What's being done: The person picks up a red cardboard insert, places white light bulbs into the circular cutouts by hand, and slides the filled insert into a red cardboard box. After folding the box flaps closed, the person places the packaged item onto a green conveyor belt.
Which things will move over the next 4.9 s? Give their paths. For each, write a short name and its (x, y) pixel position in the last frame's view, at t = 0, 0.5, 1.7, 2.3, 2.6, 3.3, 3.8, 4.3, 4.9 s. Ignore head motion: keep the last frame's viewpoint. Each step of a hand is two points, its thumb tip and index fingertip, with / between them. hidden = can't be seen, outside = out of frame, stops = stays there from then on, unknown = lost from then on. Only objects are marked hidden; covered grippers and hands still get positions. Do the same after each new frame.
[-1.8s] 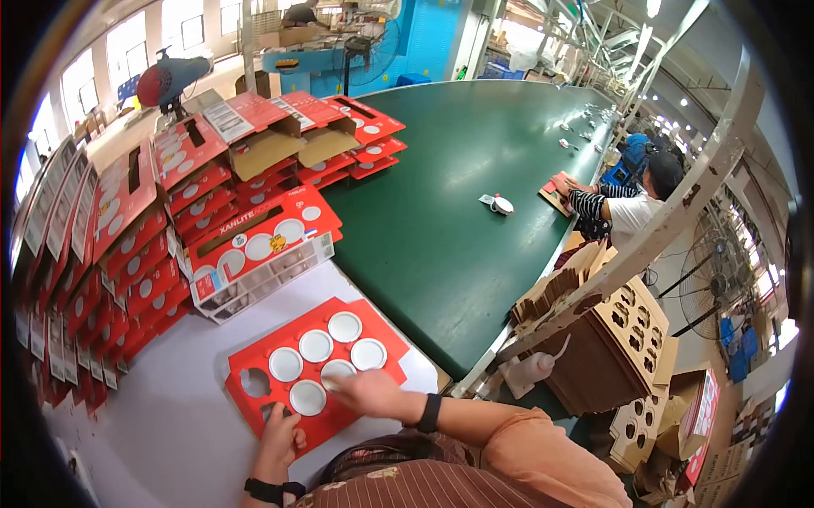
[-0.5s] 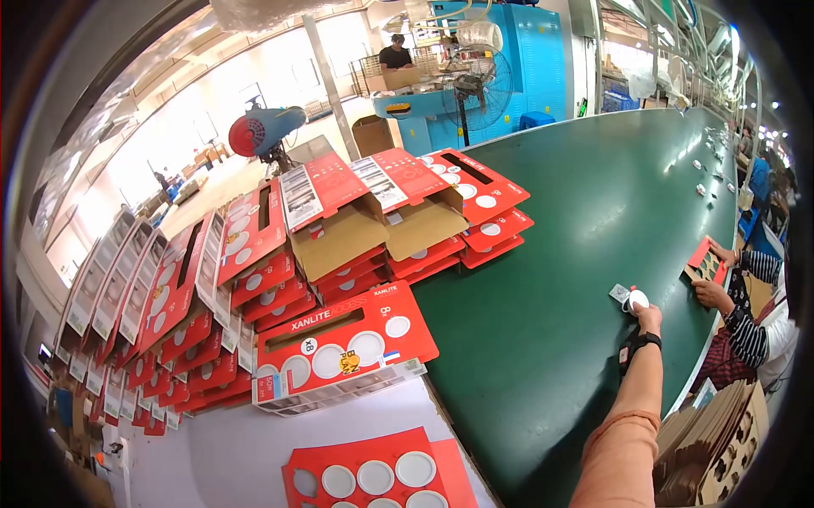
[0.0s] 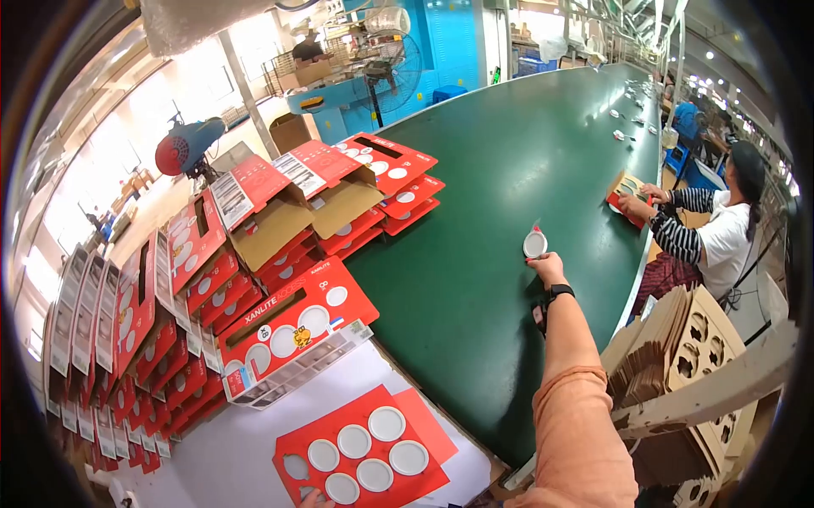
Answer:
red cardboard insert with round cutouts: (359, 457) (359, 457) (359, 457) (359, 457) (359, 457) (369, 461) (366, 472) (369, 469) (379, 462)
round white light bulb: (535, 244) (536, 243) outside outside outside outside outside outside outside
left hand: (331, 507)/(328, 498) (331, 506)/(327, 496) outside outside outside/(320, 503) (290, 482)/(294, 470) (296, 500)/(301, 482) (296, 501)/(303, 484) (310, 502)/(311, 478)
right hand: (528, 262)/(539, 260) (533, 250)/(549, 250) outside outside outside (328, 483)/(334, 480) (324, 493)/(328, 481) (328, 491)/(329, 482) (340, 498)/(334, 488)

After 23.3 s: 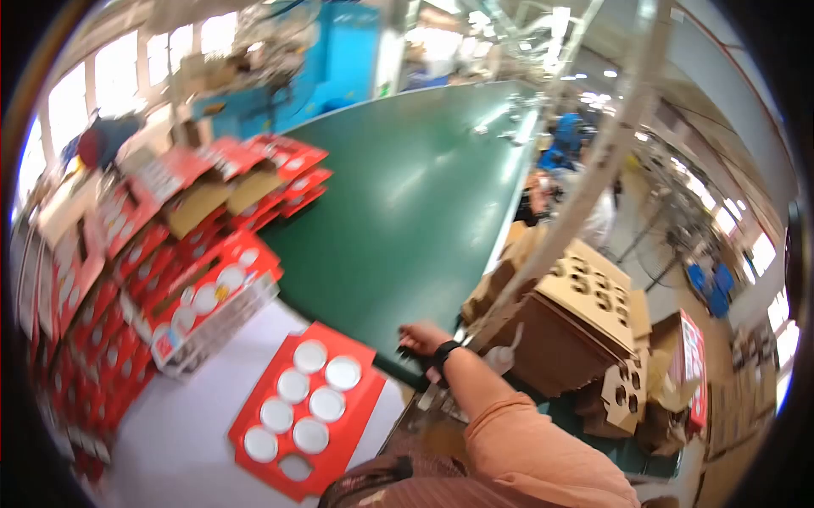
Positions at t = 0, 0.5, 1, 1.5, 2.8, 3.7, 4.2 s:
round white light bulb: hidden hidden (405, 249) (402, 248) outside (286, 504) outside
left hand: outside outside outside outside (299, 503)/(268, 485) (309, 488)/(294, 471) (308, 502)/(282, 483)
right hand: (403, 326)/(401, 333) (402, 324)/(405, 333) (398, 328)/(400, 338) (409, 257)/(423, 256) (315, 490)/(299, 470) (311, 467)/(307, 460) (312, 483)/(306, 474)

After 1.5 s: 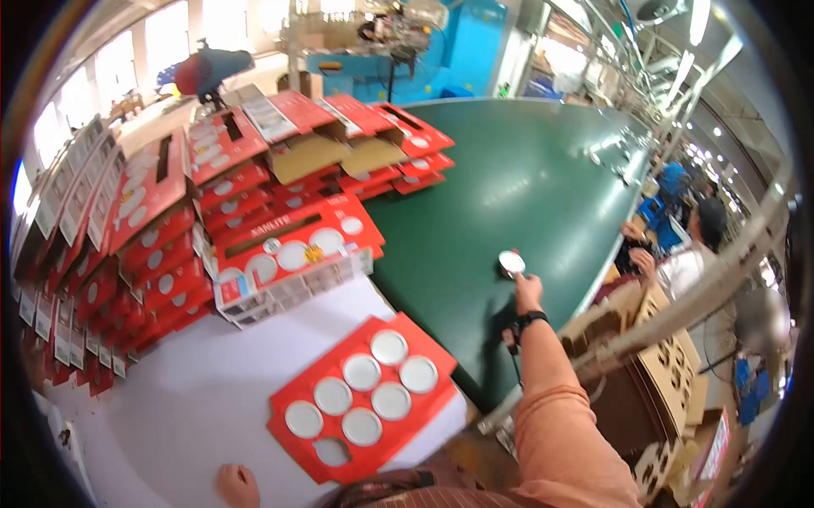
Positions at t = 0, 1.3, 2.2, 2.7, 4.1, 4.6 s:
round white light bulb: (511, 263) outside (327, 507) outside (329, 463) (332, 468)
left hand: (237, 469)/(238, 478) (339, 506)/(316, 486) (346, 486)/(335, 463) (340, 500)/(319, 474) (315, 459)/(318, 445) (331, 464)/(331, 446)
right hand: (513, 273)/(526, 275) (360, 496)/(352, 474) (359, 467)/(356, 458) (353, 484)/(350, 472) (363, 437)/(370, 433) (365, 444)/(374, 442)

